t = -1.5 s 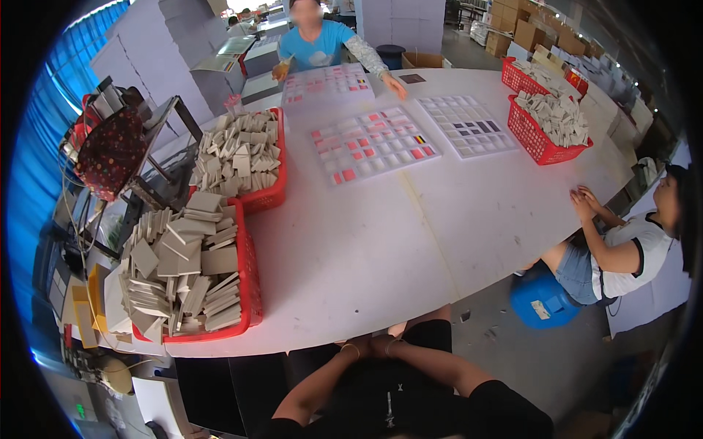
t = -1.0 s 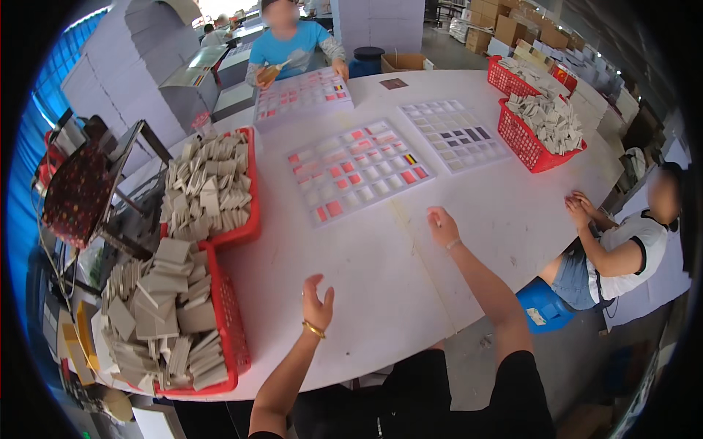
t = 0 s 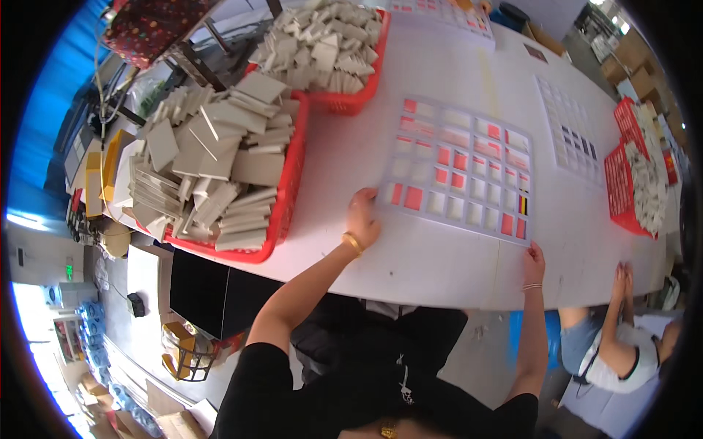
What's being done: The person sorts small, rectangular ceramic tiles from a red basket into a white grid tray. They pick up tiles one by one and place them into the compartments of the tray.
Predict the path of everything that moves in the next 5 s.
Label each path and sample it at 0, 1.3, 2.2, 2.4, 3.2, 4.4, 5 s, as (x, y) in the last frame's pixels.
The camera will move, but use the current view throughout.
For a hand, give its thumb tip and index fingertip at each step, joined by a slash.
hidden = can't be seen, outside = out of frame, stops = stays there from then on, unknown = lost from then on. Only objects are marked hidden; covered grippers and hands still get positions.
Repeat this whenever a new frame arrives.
white grid tray with pink patches: (464, 170) (445, 200) stops
large beige rectangular tile: hidden hidden hidden hidden (413, 248) (432, 149) (436, 155)
large beige rectangular tile: hidden hidden hidden hidden (416, 257) (397, 178) (433, 167)
left hand: (369, 216)/(370, 190) (337, 269)/(341, 244) (240, 242)/(236, 228) (227, 239)/(222, 226) (400, 242)/(389, 223) (376, 179)/(373, 169) (363, 176)/(356, 159)
right hand: (523, 249)/(526, 240) (390, 329)/(389, 312) (401, 329)/(399, 316) (397, 330)/(394, 319) (438, 255)/(437, 245) (436, 153)/(437, 137) (442, 185)/(439, 160)

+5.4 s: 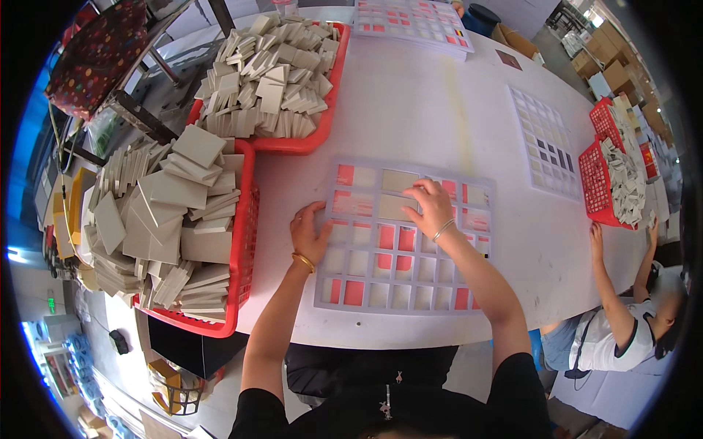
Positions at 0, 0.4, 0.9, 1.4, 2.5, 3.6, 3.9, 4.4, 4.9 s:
large beige rectangular tile: (398, 207) (397, 209) (412, 222) stops
small beige tile: hidden hidden hidden hidden (394, 302) (424, 249) stops
small beige tile: hidden hidden hidden hidden (387, 302) (369, 299) (381, 305) (398, 276) (396, 280)
small beige tile: hidden hidden hidden hidden (384, 303) (368, 299) (378, 306) (364, 299) (378, 300)
left hand: (329, 223)/(321, 205) (330, 222)/(322, 205) (328, 221)/(325, 210) (313, 119)/(306, 97) (368, 290)/(382, 286) (377, 290)/(388, 289) (370, 293)/(389, 294) (358, 291)/(372, 288) (382, 305)/(379, 301)
right hand: (406, 210)/(405, 194) (401, 202)/(400, 197) (412, 220)/(416, 211) (414, 227)/(417, 212) (401, 297)/(400, 281) (429, 252)/(430, 242) (427, 243)/(430, 234) (403, 282)/(403, 271) (395, 289)/(396, 277)

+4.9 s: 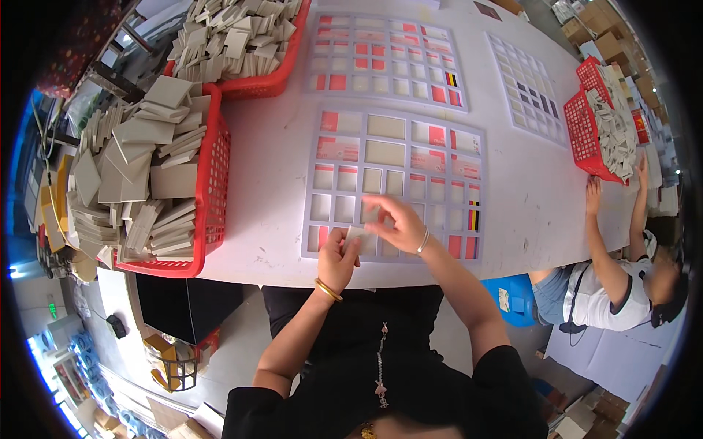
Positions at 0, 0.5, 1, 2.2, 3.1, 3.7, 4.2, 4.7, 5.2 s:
white grid tray with pink patches: (394, 183) (394, 183) (394, 183) (512, 214) (592, 227) stops
white grid tray with pink patches: (384, 59) (384, 59) (384, 59) (384, 59) (395, 87) (375, 199) stops
large beige rectangular tile: (386, 126) (386, 126) (386, 126) (512, 169) (536, 182) (551, 191) hidden hidden hidden
large beige rectangular tile: (384, 153) (384, 153) (384, 153) (513, 192) (535, 203) (549, 211) hidden hidden hidden
small beige tile: (354, 236) (392, 214) (389, 212) hidden hidden hidden hidden hidden hidden
left hand: (357, 241)/(355, 237) (343, 227)/(343, 204) (309, 211)/(297, 195) (447, 228)/(445, 203) (298, 138)/(286, 120) (265, 259)/(258, 250) (275, 284)/(269, 271) (184, 252)/(175, 239) (177, 253)/(170, 242)
right hand: (370, 221)/(369, 207) (397, 210)/(397, 204) (391, 221)/(392, 215) (560, 236)/(574, 240) (460, 153)/(470, 144) (452, 267)/(457, 260) (449, 229)/(455, 215) (413, 242)/(413, 227) (411, 251)/(412, 236)

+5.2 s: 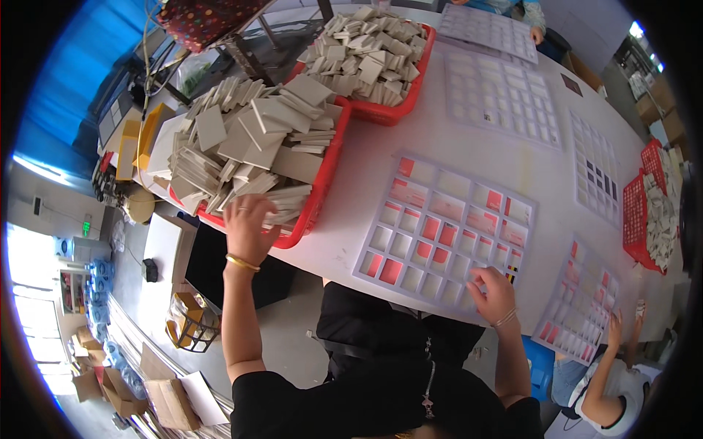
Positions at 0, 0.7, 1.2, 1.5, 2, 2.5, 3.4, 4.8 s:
large beige rectangular tile: hidden (249, 219) (423, 237) (459, 183) (444, 185) stops
large beige rectangular tile: hidden (246, 221) (402, 234) (413, 202) (435, 199) (447, 206) (441, 211) (441, 211)
left hand: (272, 225)/(271, 212) (237, 223)/(211, 221) (387, 230)/(383, 224) (406, 195)/(403, 187) (427, 195)/(430, 188) (446, 198)/(452, 195) (414, 118)/(418, 110) (434, 175)/(452, 187)
right hand: (470, 285)/(474, 273) (388, 281)/(389, 265) (430, 244)/(428, 239) (470, 185)/(472, 178) (456, 190)/(455, 179) (468, 199)/(465, 192) (445, 232)/(443, 219) (456, 211)/(458, 196)

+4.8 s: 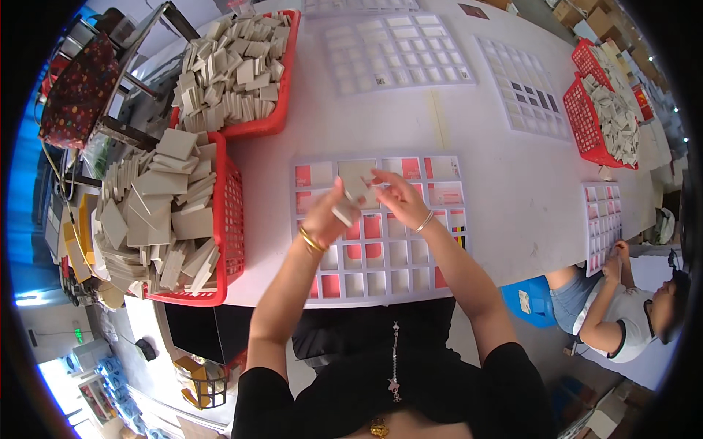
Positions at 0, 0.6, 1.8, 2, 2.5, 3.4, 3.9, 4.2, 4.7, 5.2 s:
white grid tray with pink patches: (379, 226) (379, 226) (379, 226) (379, 226) (379, 226) (379, 226) (379, 226) (379, 226) (378, 234) (512, 221)
large beige rectangular tile: (357, 169) (357, 169) (357, 169) (357, 169) (357, 169) (357, 169) (357, 169) (357, 169) (357, 169) (511, 171)
large beige rectangular tile: (359, 203) (359, 203) (359, 203) (359, 203) (359, 203) (359, 203) (359, 203) (359, 203) (359, 203) (511, 194)
small beige tile: (355, 189) (355, 221) (351, 235) (351, 235) (351, 235) (351, 235) (351, 235) (351, 235) (351, 235) (502, 219)
small beige tile: (347, 209) (322, 250) (378, 229) hidden hidden (375, 233) (375, 233) (375, 233) (375, 233) (518, 221)
small beige tile: (344, 215) (327, 271) (337, 256) (353, 237) (387, 230) (378, 261) (377, 262) (377, 262) (377, 262) (516, 246)
small beige tile: hidden hidden hidden hidden hidden (346, 260) (355, 264) (355, 265) (354, 265) (499, 245)
left hand: (331, 173)/(358, 175) (309, 245)/(321, 240) (328, 252)/(321, 239) (347, 242)/(337, 231) (274, 99)/(257, 96) (335, 262)/(333, 256) (350, 256)/(351, 252) (346, 276)/(355, 266) (304, 270)/(284, 250) (442, 243)/(441, 218)
right hand: (373, 197)/(373, 178) (360, 216)/(361, 208) (382, 226)/(381, 218) (372, 236)/(373, 223) (393, 232)/(395, 215) (383, 261)/(382, 254) (385, 265)/(384, 257) (386, 266)/(382, 256) (467, 244)/(480, 226) (571, 227)/(583, 229)

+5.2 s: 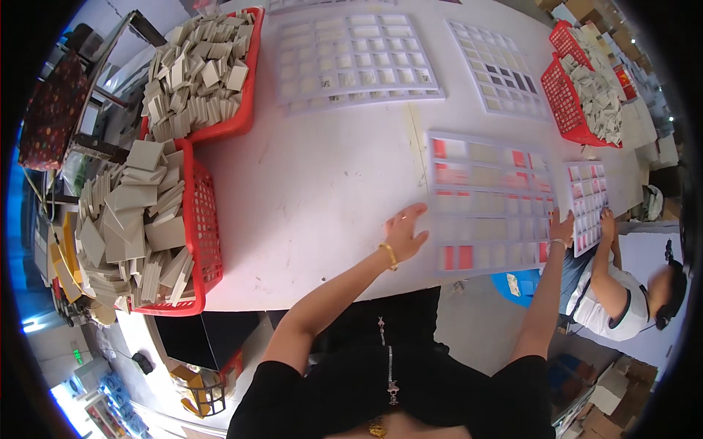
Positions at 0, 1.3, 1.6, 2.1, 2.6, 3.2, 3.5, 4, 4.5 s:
white grid tray with pink patches: (491, 204) (591, 201) stops
stack of two white grid trays: (357, 61) (362, 159) (355, 215) stops
large beige rectangular tile: hidden hidden hidden (192, 288) (348, 244) (359, 144) (335, 157) (327, 157) (327, 158)
large beige rectangular tile: hidden hidden hidden (187, 297) (321, 243) (337, 185) (334, 185) stops
left hand: (419, 233)/(417, 207) (290, 256)/(277, 242) (286, 315)/(276, 302) (196, 298)/(181, 291) (315, 243)/(305, 235) (331, 177)/(331, 168) (319, 203)/(328, 195) (317, 200)/(322, 194) (222, 115)/(209, 102)
right hand: (554, 207)/(567, 208) (471, 228)/(479, 212) (484, 255)/(488, 239) (416, 247)/(415, 227) (365, 232)/(358, 225) (378, 143)/(377, 136) (350, 146)/(347, 143) (343, 161)/(339, 159) (340, 168)/(338, 165)

